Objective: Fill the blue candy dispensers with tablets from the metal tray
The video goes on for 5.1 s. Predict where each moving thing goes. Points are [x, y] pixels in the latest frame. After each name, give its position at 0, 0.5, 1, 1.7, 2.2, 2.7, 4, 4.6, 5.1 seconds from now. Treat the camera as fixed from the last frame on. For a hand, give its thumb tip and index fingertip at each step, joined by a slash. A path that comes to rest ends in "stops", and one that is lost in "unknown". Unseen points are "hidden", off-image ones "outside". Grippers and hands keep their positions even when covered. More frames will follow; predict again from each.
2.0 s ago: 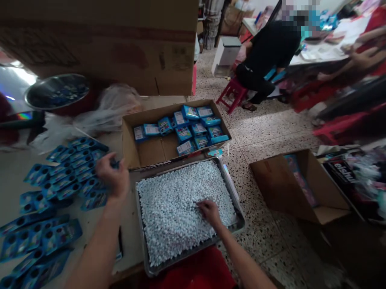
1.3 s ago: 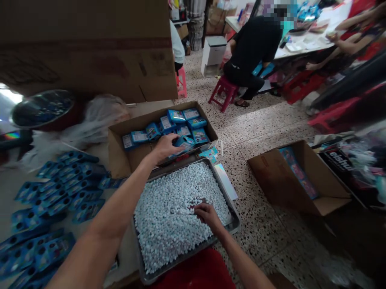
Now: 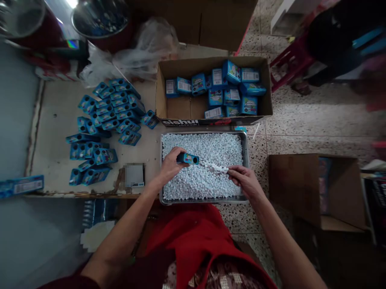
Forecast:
narrow metal scoop: [217, 168] [208, 164] [218, 160] [209, 167] [221, 171] [204, 170] hidden [207, 169] [215, 168]
blue candy dispenser: [188, 159] [192, 164] [173, 167] [186, 167] [190, 167] [181, 171] [185, 171] stops
left hand: [188, 164]/[186, 155] [193, 168]/[191, 160] [177, 171]/[172, 163] [186, 172]/[188, 165] [189, 174]/[190, 165] [183, 176]/[181, 167] [187, 178]/[184, 168] stops
right hand: [228, 170]/[226, 169] [215, 164]/[211, 165] [223, 162]/[221, 161] [221, 166]/[219, 165] [239, 173]/[235, 171] [203, 165]/[203, 169] unknown

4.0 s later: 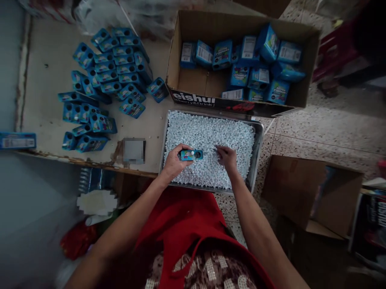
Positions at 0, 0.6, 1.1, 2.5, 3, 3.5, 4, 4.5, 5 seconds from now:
narrow metal scoop: hidden [220, 156] [228, 157] hidden [218, 151] [218, 151] [218, 151] [225, 149] [236, 153]
blue candy dispenser: [191, 155] [195, 153] [191, 153] [118, 166] [141, 125] [154, 104] stops
left hand: [193, 162]/[191, 152] [194, 160]/[195, 152] [195, 161]/[193, 150] [120, 167]/[114, 162] [144, 128]/[136, 121] [151, 114]/[139, 105] [180, 161]/[169, 149] [203, 157]/[198, 142] [205, 124]/[203, 120]

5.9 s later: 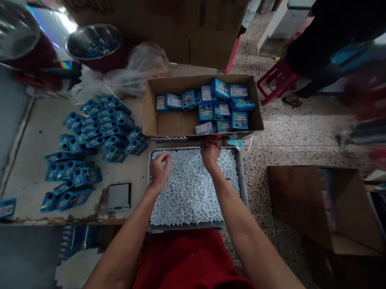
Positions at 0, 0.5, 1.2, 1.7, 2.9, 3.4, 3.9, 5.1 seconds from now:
narrow metal scoop: [221, 179] [221, 179] [221, 179] [222, 179] [205, 189] [205, 174] [195, 175] [197, 172]
blue candy dispenser: [204, 128] [204, 128] [205, 128] [182, 119] [176, 164] [180, 167] [186, 170] [176, 170]
left hand: [170, 157]/[172, 154] [163, 143]/[168, 140] [204, 128]/[203, 120] [187, 125]/[179, 114] [181, 179]/[176, 155] [184, 175]/[177, 158] [186, 176]/[184, 164] [174, 174]/[176, 166]
right hand: [205, 144]/[203, 145] [200, 142]/[200, 145] [233, 171]/[229, 170] [227, 182]/[225, 181] [210, 188]/[208, 191] [220, 176]/[217, 175] [203, 174]/[199, 174] [210, 171]/[206, 171]

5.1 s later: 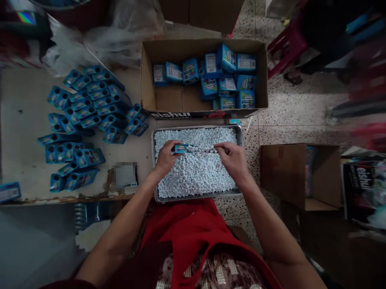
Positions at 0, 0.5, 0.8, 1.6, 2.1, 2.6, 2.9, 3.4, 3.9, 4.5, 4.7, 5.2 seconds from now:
narrow metal scoop: [205, 149] [214, 153] [220, 156] [201, 147] [229, 160] [208, 156] [191, 153] [214, 157] [230, 168] [210, 162] [215, 162] [216, 150]
blue candy dispenser: [182, 149] [182, 148] [171, 147] [180, 147] [179, 150] [177, 151] [176, 152] [151, 150] [126, 142] stops
blue candy dispenser: [191, 71] [191, 71] [191, 71] [191, 71] [191, 71] [191, 71] [191, 71] [191, 71] [191, 71] [192, 71] [177, 62] [185, 146]
left hand: [181, 153]/[182, 144] [183, 151]/[180, 143] [177, 152]/[170, 144] [181, 152]/[181, 145] [181, 156]/[177, 146] [178, 157]/[175, 148] [176, 159]/[174, 150] [146, 155]/[139, 147] [122, 132]/[117, 127] [188, 78]/[193, 70] [178, 59]/[174, 55] [187, 150]/[186, 142]
right hand: [218, 147]/[213, 148] [234, 157]/[229, 155] [224, 160]/[222, 160] [211, 145]/[205, 146] [238, 160]/[236, 161] [222, 158]/[221, 157] [202, 152]/[197, 153] [222, 166]/[223, 163] [240, 171]/[238, 171] [217, 163]/[215, 165] [223, 165]/[220, 166] [231, 152]/[228, 152]

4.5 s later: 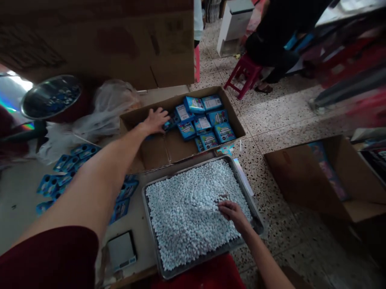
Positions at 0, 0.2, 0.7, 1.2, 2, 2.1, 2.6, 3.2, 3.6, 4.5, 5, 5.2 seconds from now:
narrow metal scoop: [211, 206] [214, 209] [206, 205] [192, 212] [192, 207] [188, 210] [186, 219] [194, 213] [192, 220] [194, 217] [195, 215] [184, 235]
blue candy dispenser: [169, 122] [150, 123] [174, 204] [182, 208] [158, 219] [162, 217] [169, 212] [159, 223] [170, 220] [172, 212] [174, 214] [173, 216]
left hand: [166, 129]/[168, 122] [150, 123]/[146, 121] [177, 210]/[174, 201] [178, 213]/[178, 203] [158, 225]/[157, 215] [160, 225]/[159, 214] [165, 219]/[165, 209] [159, 232]/[157, 220] [168, 229]/[168, 217] [177, 223]/[170, 210] [175, 224]/[173, 213] [174, 225]/[171, 215]
right hand: [218, 206]/[218, 208] [224, 212]/[223, 211] [222, 204]/[221, 202] [204, 211]/[199, 210] [205, 206]/[205, 202] [203, 208]/[202, 204] [202, 216]/[197, 214] [207, 208]/[206, 206] [206, 215]/[202, 213] unknown

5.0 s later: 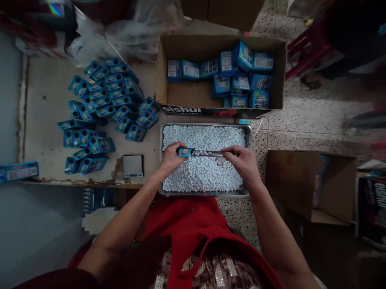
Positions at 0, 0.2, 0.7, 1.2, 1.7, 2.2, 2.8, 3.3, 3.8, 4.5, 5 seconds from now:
narrow metal scoop: [209, 153] [203, 157] [231, 160] [211, 156] [210, 158] [227, 151] [218, 150] [216, 150] [210, 149] [209, 159] [207, 156]
blue candy dispenser: [186, 152] [185, 153] [171, 147] [148, 133] stops
blue candy dispenser: [221, 86] [221, 86] [221, 86] [221, 86] [239, 88] [195, 143] [192, 150] [179, 154] [187, 151] [174, 159] [185, 158]
left hand: [186, 157]/[186, 149] [185, 158]/[185, 150] [171, 152]/[166, 144] [147, 129]/[139, 121] [234, 91]/[249, 84] [194, 146]/[200, 137] [191, 152]/[194, 144] [179, 158]/[181, 150] [185, 154]/[190, 147] [176, 163]/[175, 154] [182, 161]/[186, 153]
right hand: [223, 153]/[219, 152] [217, 160]/[210, 158] [242, 165]/[241, 165] [215, 156]/[213, 156] [223, 160]/[221, 160] [243, 153]/[240, 153] [235, 153]/[228, 151] [216, 147]/[215, 148] [225, 148]/[221, 148] [211, 157]/[209, 159] [222, 154]/[219, 154]

